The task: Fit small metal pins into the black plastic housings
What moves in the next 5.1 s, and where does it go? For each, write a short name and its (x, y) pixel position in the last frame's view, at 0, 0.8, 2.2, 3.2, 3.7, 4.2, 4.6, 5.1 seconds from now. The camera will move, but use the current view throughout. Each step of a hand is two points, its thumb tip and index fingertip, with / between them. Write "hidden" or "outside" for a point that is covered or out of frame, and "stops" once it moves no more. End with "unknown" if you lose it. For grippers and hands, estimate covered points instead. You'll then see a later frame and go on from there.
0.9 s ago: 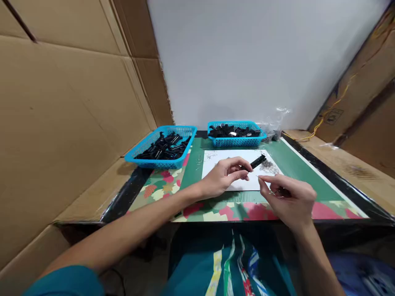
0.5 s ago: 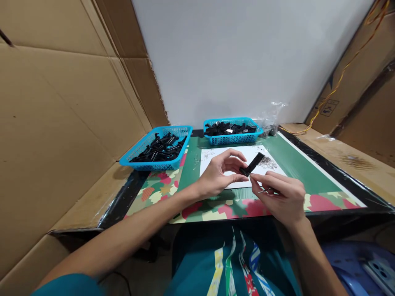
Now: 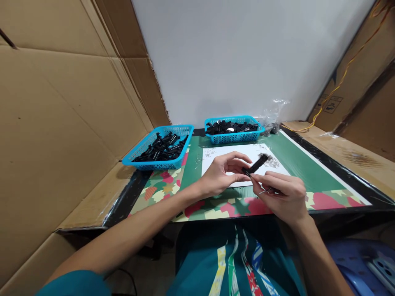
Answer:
black plastic housing: (255, 166) (256, 167) (252, 170) (245, 179) (245, 179) (244, 178) (246, 178) hidden
thin metal pin tool: hidden hidden hidden (263, 162) hidden hidden hidden (257, 179)
left hand: (253, 181)/(251, 164) (254, 179)/(245, 171) (255, 181)/(249, 170) (241, 184)/(243, 180) (244, 182)/(243, 182) (245, 182)/(241, 182) (245, 180)/(245, 178) (220, 131)/(218, 130)
right hand: (255, 180)/(251, 184) (255, 178)/(251, 177) (259, 175)/(256, 178) (251, 162)/(253, 177) (246, 164)/(250, 177) (245, 165)/(251, 179) (250, 161)/(252, 175) (250, 177)/(259, 193)

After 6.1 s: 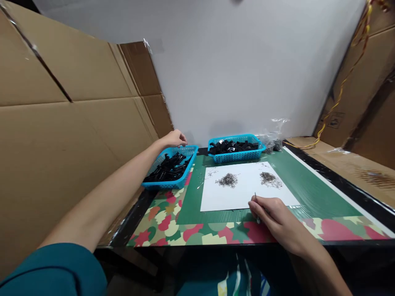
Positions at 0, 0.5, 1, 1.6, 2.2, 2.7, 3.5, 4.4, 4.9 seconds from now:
black plastic housing: hidden hidden (161, 148) (236, 180) (246, 187) (244, 182) (219, 166) (241, 184) (242, 187)
left hand: (189, 144)/(186, 145) (172, 151)/(170, 150) (167, 145)/(164, 144) (235, 175)/(234, 167) (247, 186)/(251, 176) (246, 188)/(251, 189) (222, 160)/(221, 167) (244, 186)/(245, 181) (244, 187)/(246, 184)
right hand: (249, 201)/(262, 219) (249, 201)/(260, 219) (249, 200)/(259, 219) (254, 190)/(250, 199) (251, 197)/(252, 194) (251, 197)/(244, 194) (280, 188)/(275, 186) (277, 188)/(277, 193) (276, 183)/(278, 190)

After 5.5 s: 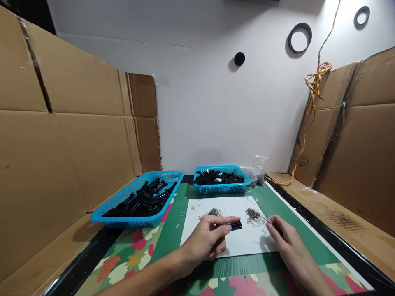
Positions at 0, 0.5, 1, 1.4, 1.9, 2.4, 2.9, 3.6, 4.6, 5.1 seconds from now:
black plastic housing: (232, 226) (230, 227) (230, 225) (232, 223) (230, 230) (232, 235) (234, 228) (236, 228) (244, 244) (246, 247)
left hand: (235, 226)/(238, 221) (236, 226)/(236, 221) (231, 222)/(227, 236) (237, 225)/(232, 231) (238, 233)/(230, 238) (243, 238)/(235, 241) (243, 231)/(236, 239) (245, 232)/(240, 240) (252, 256)/(250, 243) (252, 260)/(253, 250)
right hand: (265, 220)/(267, 231) (258, 230)/(257, 237) (255, 226)/(254, 234) (248, 229)/(244, 235) unknown

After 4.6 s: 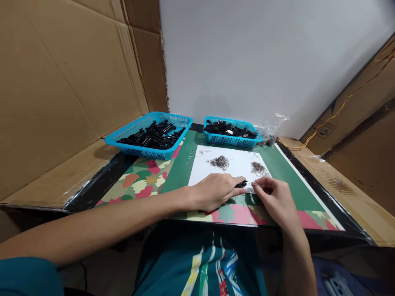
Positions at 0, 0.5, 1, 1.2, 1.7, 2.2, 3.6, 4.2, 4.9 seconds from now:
black plastic housing: (241, 184) (242, 186) (242, 186) (241, 185) (242, 186) (244, 188) (236, 162) (242, 168) (242, 170)
left hand: (247, 193)/(246, 184) (246, 195)/(247, 189) (247, 194)/(247, 187) (247, 193)/(246, 187) (247, 192)/(247, 187) (248, 194)/(250, 192) (237, 171)/(239, 177) (248, 181)/(249, 188) (249, 179)/(245, 187)
right hand: (253, 183)/(253, 189) (250, 184)/(250, 189) (247, 184)/(249, 191) (247, 184)/(246, 189) (261, 178)/(253, 180) (256, 176)/(257, 190) (261, 178)/(258, 177) (254, 177)/(254, 183) (248, 179)/(244, 180)

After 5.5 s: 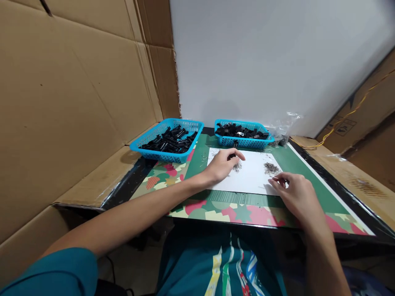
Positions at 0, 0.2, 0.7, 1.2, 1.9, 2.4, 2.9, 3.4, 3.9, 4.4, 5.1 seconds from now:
black plastic housing: (233, 151) (230, 147) (231, 148) (234, 148) (241, 160) (243, 165) (248, 164) (248, 162) (255, 165) (262, 170) (261, 175)
left hand: (240, 159)/(245, 162) (233, 155)/(238, 158) (233, 157)/(239, 160) (236, 159)/(242, 162) (243, 170)/(249, 175) (244, 176)/(249, 180) (256, 177)/(256, 182) (256, 179)/(254, 180) (256, 178)/(262, 184) (260, 185)/(267, 155) (257, 189)/(270, 167)
right hand: (271, 179)/(271, 182) (256, 175)/(250, 173) (242, 185)/(236, 181) (254, 188)/(251, 189) (250, 187)/(249, 193) (249, 188)/(250, 193) (257, 177)/(257, 182) (257, 177)/(257, 178) (265, 178)/(267, 185) (262, 183)/(264, 187) (262, 187)/(263, 193)

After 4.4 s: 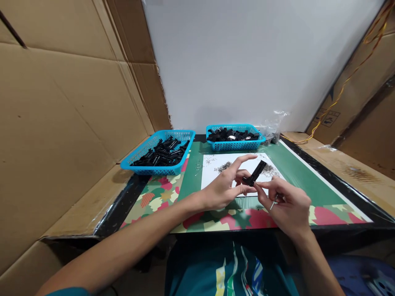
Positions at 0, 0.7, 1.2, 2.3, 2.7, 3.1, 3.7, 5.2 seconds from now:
black plastic housing: (256, 173) (255, 178) (254, 181) (255, 181) (256, 181) (256, 181) (259, 177) (255, 187)
thin metal pin tool: (273, 204) (273, 207) (273, 211) (278, 213) (278, 216) (280, 216) (282, 208) hidden
left hand: (255, 189)/(259, 157) (253, 194)/(263, 168) (253, 198)/(262, 172) (254, 199)/(265, 174) (256, 201)/(265, 175) (256, 202)/(264, 175) (260, 193)/(269, 189) (252, 191)/(254, 189)
right hand: (258, 187)/(259, 191) (258, 191)/(259, 196) (257, 193)/(256, 197) (260, 197)/(255, 198) (261, 197)/(255, 199) (261, 196)/(254, 196) (265, 193)/(255, 192) (257, 171)/(261, 180)

